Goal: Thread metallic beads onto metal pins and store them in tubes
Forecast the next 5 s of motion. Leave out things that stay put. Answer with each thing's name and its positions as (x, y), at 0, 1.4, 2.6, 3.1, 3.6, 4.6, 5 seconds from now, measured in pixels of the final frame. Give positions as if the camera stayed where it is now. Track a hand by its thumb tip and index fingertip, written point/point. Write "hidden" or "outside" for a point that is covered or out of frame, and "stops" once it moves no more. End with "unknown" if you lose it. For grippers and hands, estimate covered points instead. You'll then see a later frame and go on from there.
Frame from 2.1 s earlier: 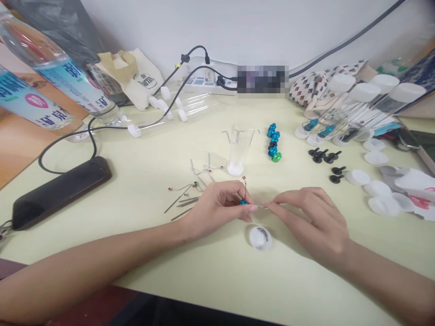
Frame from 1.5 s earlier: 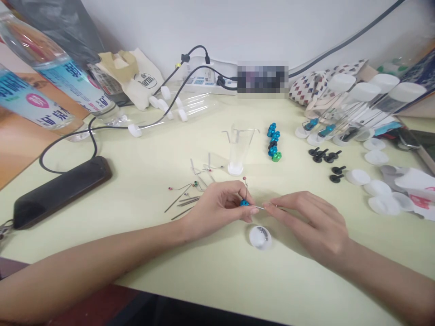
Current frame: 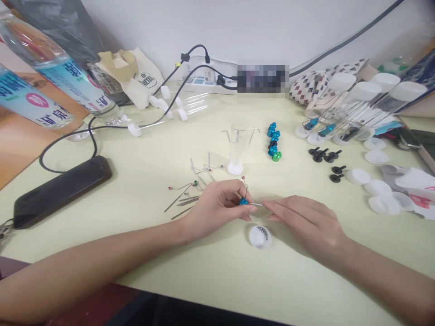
small metal hex key: (258, 205) (260, 209) (262, 210) (262, 207) (263, 206) (261, 187) (261, 187)
black thumb screw: (336, 178) (336, 178) (336, 178) (336, 178) (336, 178) (301, 184) (290, 186)
left hand: (262, 214)/(255, 212) (262, 216)/(258, 216) (261, 217)/(256, 213) (260, 210)/(255, 207) (260, 216)/(254, 208) (251, 192)/(253, 194) (254, 201)/(251, 195)
right hand: (277, 218)/(266, 206) (278, 217)/(266, 205) (279, 218)/(264, 205) (280, 216)/(268, 206) (283, 208)/(268, 204) (333, 176)/(325, 183) (292, 180)/(289, 186)

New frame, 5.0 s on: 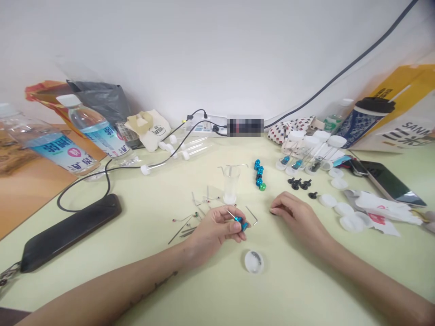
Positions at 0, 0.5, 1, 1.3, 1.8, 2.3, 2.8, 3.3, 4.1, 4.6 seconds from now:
blue metallic bead with bent wire pin: (241, 224) (246, 223) (250, 231) (252, 234) stops
black thumb screw: (273, 212) (271, 219) (269, 229) (269, 231) (266, 236) (267, 232) (265, 233) stops
left hand: (246, 226)/(244, 222) (244, 223)/(243, 221) (250, 233)/(249, 227) (253, 237)/(251, 230) (255, 240)/(252, 232) stops
right hand: (278, 207)/(276, 212) (269, 225)/(258, 222) (269, 239)/(263, 231) (268, 241)/(267, 235) (266, 244)/(262, 239) (269, 240)/(264, 234) (266, 242)/(263, 236) (266, 240)/(264, 239) (267, 239)/(261, 236) (264, 240)/(261, 234)

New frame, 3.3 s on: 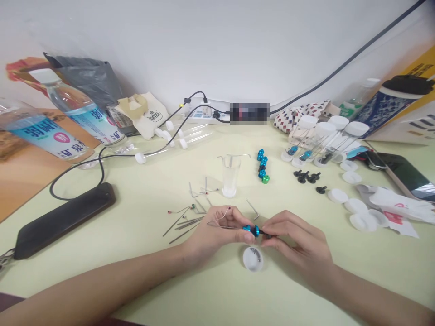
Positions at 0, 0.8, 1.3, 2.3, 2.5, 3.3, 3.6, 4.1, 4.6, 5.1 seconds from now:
left hand: (256, 239)/(250, 231) (256, 240)/(252, 231) (255, 241)/(252, 231) (254, 241)/(252, 230) (256, 245)/(254, 232) (253, 239)/(248, 229) (252, 235)/(247, 227) (255, 248)/(252, 236) (254, 246)/(249, 234) (255, 251)/(252, 237)
right hand: (267, 238)/(264, 238) (267, 237)/(261, 234) (264, 238)/(261, 231) (266, 233)/(259, 233) (269, 229)/(260, 232) (281, 237)/(266, 237) (272, 243)/(270, 246) (267, 235)/(274, 251) (264, 242)/(268, 244) (268, 246)/(268, 251)

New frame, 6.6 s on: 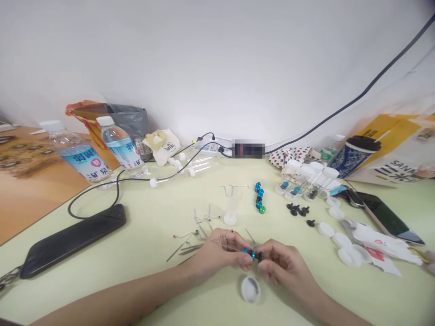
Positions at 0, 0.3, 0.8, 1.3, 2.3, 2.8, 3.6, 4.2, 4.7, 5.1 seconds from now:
right hand: (257, 261)/(258, 264) (259, 253)/(256, 263) (261, 262)/(261, 262) (263, 255)/(263, 273) (262, 265)/(264, 266) (263, 266)/(264, 267) stops

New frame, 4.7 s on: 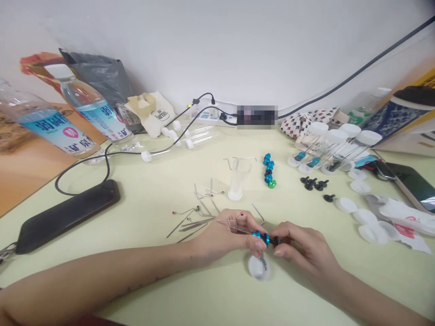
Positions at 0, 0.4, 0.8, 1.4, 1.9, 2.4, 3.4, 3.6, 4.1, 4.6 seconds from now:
right hand: (272, 246)/(275, 247) (272, 246)/(276, 248) (271, 250)/(275, 248) (270, 250)/(274, 246) (272, 250)/(274, 246) (270, 249)/(273, 238) (274, 241)/(271, 237) (273, 242)/(271, 239) (273, 243)/(272, 246) (273, 247)/(272, 244)

